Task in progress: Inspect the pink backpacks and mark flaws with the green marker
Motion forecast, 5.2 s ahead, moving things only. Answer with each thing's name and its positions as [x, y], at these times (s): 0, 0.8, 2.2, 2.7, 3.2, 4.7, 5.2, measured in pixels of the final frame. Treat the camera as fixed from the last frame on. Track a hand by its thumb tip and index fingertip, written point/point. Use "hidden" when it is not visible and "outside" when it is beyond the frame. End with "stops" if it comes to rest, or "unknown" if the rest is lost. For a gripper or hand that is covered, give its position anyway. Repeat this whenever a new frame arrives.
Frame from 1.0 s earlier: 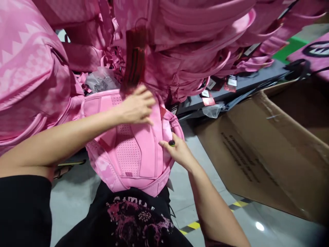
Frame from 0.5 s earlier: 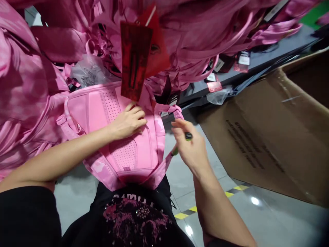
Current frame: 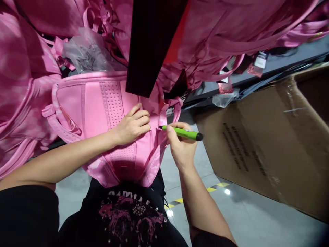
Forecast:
pink backpack with padded back: [111, 127] [108, 125] [123, 173] [118, 159] [122, 154] [113, 148] [114, 150]
green marker: [181, 132] [172, 129] [131, 134] [126, 142] [133, 135] [125, 127] [126, 127]
left hand: [149, 127]/[146, 129] [147, 125]/[145, 128] [108, 142]/[98, 137] [110, 118]/[112, 83] [116, 117]/[127, 90] [110, 109]/[118, 90] [109, 108]/[119, 92]
right hand: [163, 128]/[165, 127] [158, 125]/[160, 128] [119, 129]/[117, 123] [121, 138]/[114, 135] [124, 134]/[121, 126] [119, 130]/[114, 127] [118, 129]/[116, 128]

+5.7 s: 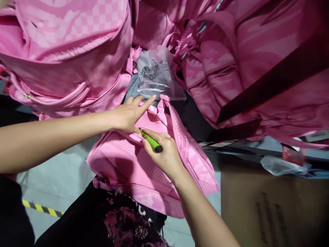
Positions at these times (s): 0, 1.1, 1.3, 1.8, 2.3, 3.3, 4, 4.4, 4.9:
pink backpack with padded back: [150, 159] [153, 158] [153, 157] [153, 158] [152, 158] [148, 159] [144, 146] [144, 142] [144, 151]
green marker: [151, 141] [149, 137] [145, 135] [148, 136] [145, 135] [141, 130] [158, 91] [167, 101] [183, 120]
left hand: [139, 130]/[157, 97] [133, 120]/[154, 103] [132, 121]/[153, 102] [127, 122]/[151, 102] [128, 124]/[150, 102] [128, 123]/[149, 103] [122, 121]/[149, 104] [122, 121]/[148, 105] [122, 118]/[147, 103]
right hand: [147, 140]/[143, 131] [143, 136]/[139, 128] [139, 135]/[135, 127] [140, 134]/[135, 128] [136, 133]/[131, 127] [135, 132]/[130, 128] [154, 87]/[154, 84] unknown

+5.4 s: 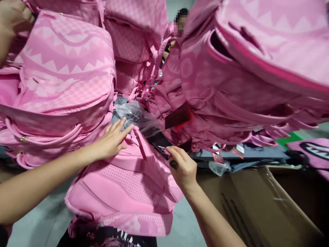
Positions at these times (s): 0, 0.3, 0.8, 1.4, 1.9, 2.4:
pink backpack with padded back: [123, 184] [131, 194] [131, 194] [125, 182] [119, 188] [128, 192]
green marker: [173, 164] [185, 183] [163, 179] [124, 159] [108, 155] [156, 165]
small pink and black tag: [163, 150] [159, 168] [146, 189] hidden hidden hidden
left hand: [125, 145]/[135, 130] [148, 165]/[152, 165] [134, 178]/[138, 172] [108, 165]/[103, 148] [101, 165]/[97, 150] [107, 168]/[103, 147]
right hand: [170, 152]/[163, 146] [184, 174]/[178, 169] [149, 179]/[149, 181] [123, 158]/[122, 158] [104, 160]/[106, 158] [149, 162]/[145, 160]

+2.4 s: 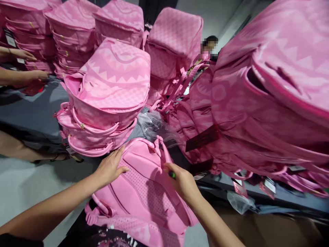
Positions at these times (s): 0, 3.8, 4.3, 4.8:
pink backpack with padded back: [143, 192] [187, 156] stops
green marker: [172, 174] hidden hidden [233, 187]
stack of pink backpacks: [262, 103] [274, 104] [289, 119] [270, 123]
right hand: [165, 169]/[161, 167] [213, 151]/[210, 141] [214, 156]/[212, 149] [228, 184]/[224, 179]

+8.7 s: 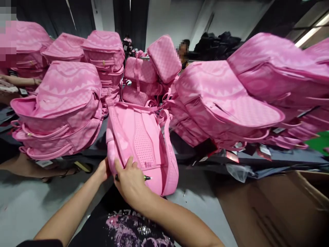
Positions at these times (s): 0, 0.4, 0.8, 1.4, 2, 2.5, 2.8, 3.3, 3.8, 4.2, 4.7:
pink backpack with padded back: [141, 148] [130, 152] [134, 149] [141, 152] [140, 147] [139, 147] [139, 146] [139, 147] [141, 148] [155, 147] [153, 167]
green marker: [146, 178] [143, 164] [161, 160] [169, 168] [182, 155] [174, 154] [172, 153] [173, 153] [175, 156] [176, 156] [157, 165]
left hand: [111, 153]/[122, 156] [135, 155]/[137, 144] [155, 142]/[150, 136] [155, 128]/[150, 123] [158, 150]/[156, 150] [158, 148]/[156, 150] [158, 147]/[156, 152] [157, 147]/[156, 151] [150, 142]/[149, 136] [165, 146]/[155, 145] [147, 145]/[156, 130]
right hand: [117, 179]/[117, 158] [144, 165]/[143, 158] [153, 160]/[157, 159] [163, 166]/[166, 170] [171, 151]/[173, 151] [164, 149]/[167, 151] [163, 149]/[166, 151] [163, 149]/[165, 150] [166, 152]/[166, 146] [163, 155]/[162, 147] [154, 162]/[150, 158]

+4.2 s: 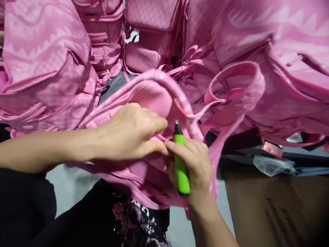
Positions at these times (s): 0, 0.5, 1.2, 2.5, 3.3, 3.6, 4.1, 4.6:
pink backpack with padded back: [149, 141] [150, 159] [148, 154] [148, 147] [140, 148] [140, 147] [148, 150] [150, 151]
green marker: [180, 159] [154, 158] [164, 143] [161, 141] [156, 140] [158, 141] [144, 137] [141, 135]
left hand: [164, 142]/[150, 138] [148, 129]/[162, 110] [147, 129]/[163, 112] [151, 128]/[169, 114] [153, 130]/[166, 111] [148, 127]/[164, 109] [130, 129]/[148, 105] [128, 126]/[148, 107]
right hand: [162, 151]/[160, 142] [151, 153]/[146, 149] [154, 141]/[152, 136] [155, 140]/[153, 136] [151, 138]/[150, 138] [153, 139]/[154, 140] [139, 136]/[138, 131] [135, 134]/[134, 128]

